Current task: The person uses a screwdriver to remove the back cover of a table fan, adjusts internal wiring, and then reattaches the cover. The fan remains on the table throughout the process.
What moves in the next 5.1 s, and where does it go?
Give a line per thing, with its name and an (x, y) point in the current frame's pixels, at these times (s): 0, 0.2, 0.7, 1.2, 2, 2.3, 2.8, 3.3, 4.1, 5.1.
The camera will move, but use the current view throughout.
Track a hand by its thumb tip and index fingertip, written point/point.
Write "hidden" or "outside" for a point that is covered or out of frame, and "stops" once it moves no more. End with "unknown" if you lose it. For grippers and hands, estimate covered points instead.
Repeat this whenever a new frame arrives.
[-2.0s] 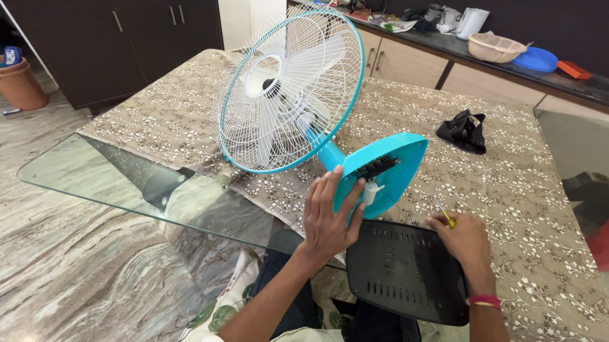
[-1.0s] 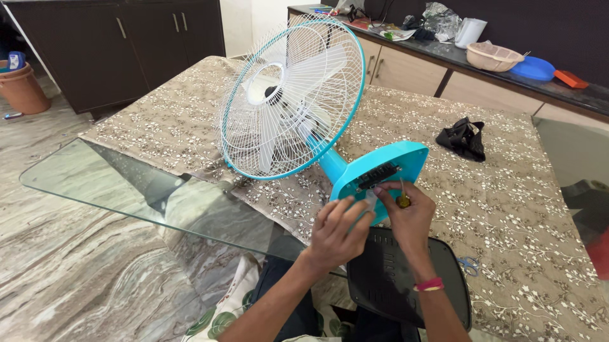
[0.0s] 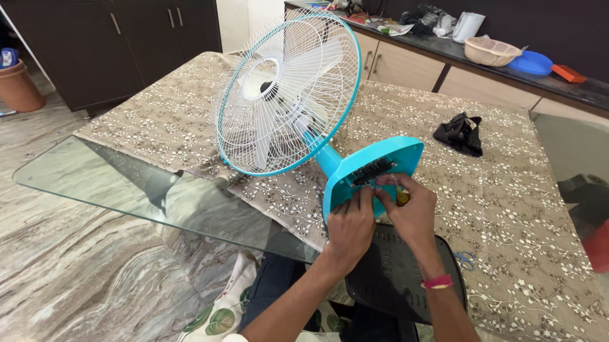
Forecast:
yellow-handled screwdriver: (402, 196) (401, 193) (391, 200) (390, 198) (388, 200) (386, 202) (385, 208) (391, 210) (384, 203) (388, 212)
left hand: (366, 206)/(368, 193) (364, 208)/(367, 190) (360, 198)/(361, 189) (361, 197)/(360, 195) (363, 195)/(360, 192) (363, 217)/(347, 195) (365, 214)/(353, 194) (356, 204)/(356, 200) (361, 202)/(360, 198) (361, 198)/(360, 193)
right hand: (379, 188)/(381, 178) (378, 189)/(380, 181) (371, 193)/(372, 187) (368, 195)/(371, 181) (366, 192)/(364, 183) (362, 193)/(363, 186) (365, 192)/(369, 187) (372, 191)/(376, 187) (365, 188)/(370, 180) (370, 196)/(371, 190)

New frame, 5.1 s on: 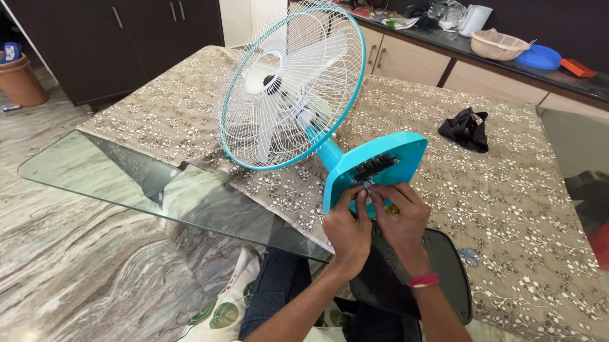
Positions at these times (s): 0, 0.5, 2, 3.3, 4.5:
yellow-handled screwdriver: (391, 208) (392, 209) (396, 203) (390, 189) (409, 195)
left hand: (364, 193)/(363, 188) (363, 194)/(361, 183) (371, 189)/(366, 183) (365, 213)/(367, 202) (368, 197)/(368, 196)
right hand: (373, 192)/(374, 185) (371, 193)/(372, 186) (380, 188)/(377, 177) (373, 177)/(378, 173) (386, 178)/(389, 173)

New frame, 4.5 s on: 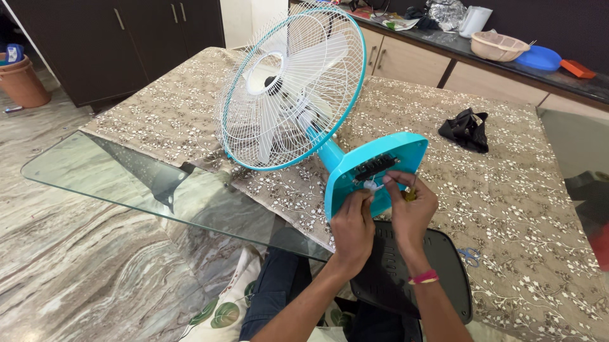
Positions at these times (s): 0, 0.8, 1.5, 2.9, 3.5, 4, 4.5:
yellow-handled screwdriver: (409, 195) (401, 202) (397, 199) (396, 201) (397, 200) (403, 201) (406, 200)
left hand: (369, 197)/(369, 196) (369, 193)/(368, 188) (363, 191)/(364, 188) (364, 190)/(361, 186) (369, 191)/(369, 186) (372, 189)/(370, 186) (376, 193)/(377, 182)
right hand: (386, 178)/(389, 173) (377, 189)/(378, 181) (375, 189)/(375, 184) (373, 192)/(375, 188) (378, 189)/(378, 184) (378, 191)/(380, 186) (384, 191)/(386, 188)

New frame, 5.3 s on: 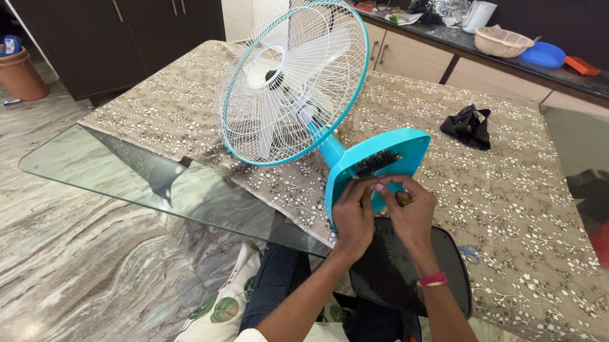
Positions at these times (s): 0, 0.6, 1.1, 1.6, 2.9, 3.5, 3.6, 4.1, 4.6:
yellow-handled screwdriver: (402, 198) (399, 197) (401, 192) (401, 196) (391, 205) (404, 192) (406, 195) (408, 206) (393, 204)
left hand: (369, 185)/(374, 178) (366, 185)/(371, 178) (367, 186)/(372, 177) (368, 184)/(372, 179) (369, 189)/(373, 183) (370, 195)/(374, 188) stops
right hand: (379, 186)/(381, 182) (379, 185)/(381, 182) (380, 184)/(381, 179) (377, 185)/(382, 180) (385, 190)/(387, 184) (386, 191)/(384, 194) (390, 189)/(384, 195) (392, 190)/(394, 186) (383, 193)/(388, 187)

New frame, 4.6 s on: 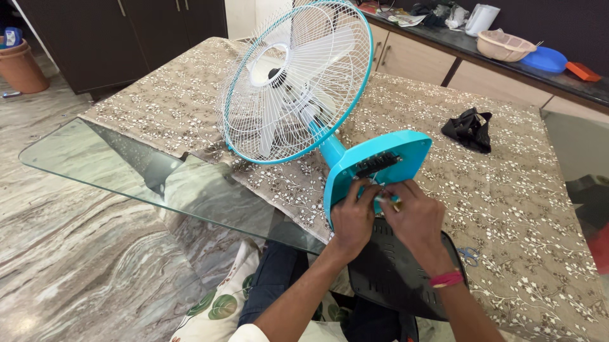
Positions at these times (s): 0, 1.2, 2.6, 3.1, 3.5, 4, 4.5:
yellow-handled screwdriver: (395, 204) (399, 208) (410, 196) (399, 208) (404, 199) (413, 189) (407, 199)

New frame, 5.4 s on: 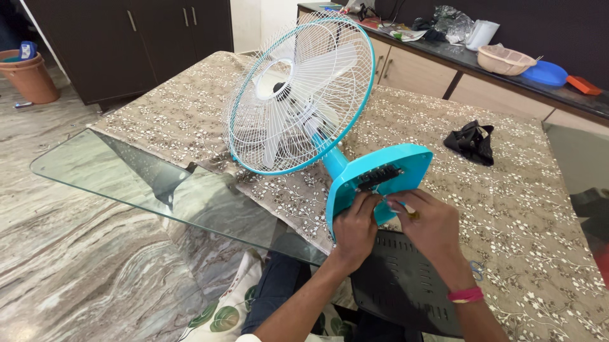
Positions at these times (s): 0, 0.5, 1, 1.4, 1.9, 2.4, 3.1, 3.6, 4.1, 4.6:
yellow-handled screwdriver: (412, 213) (393, 217) (415, 209) (393, 216) (388, 209) (394, 207) (487, 266) (472, 261) (495, 245) (452, 182)
black vented fan base cover: (411, 282) (411, 282) (411, 282) (411, 282) (411, 282) (411, 282) (411, 282) (408, 277) (414, 232) (389, 201)
left hand: (370, 210)/(379, 196) (373, 207)/(381, 199) (375, 204)/(380, 198) (374, 208)/(380, 197) (374, 206)/(379, 193) (366, 211)/(362, 208) (329, 237)/(329, 230) (349, 287)/(367, 272) (356, 248)/(349, 237) (348, 243)/(336, 251)
right hand: (390, 203)/(391, 197) (390, 204)/(390, 200) (388, 202)/(387, 202) (386, 201)/(389, 198) (391, 199)/(389, 195) (384, 192)/(385, 188) (463, 260)/(479, 265) (453, 259)/(460, 254) (476, 226)/(471, 219) (413, 170)/(421, 155)

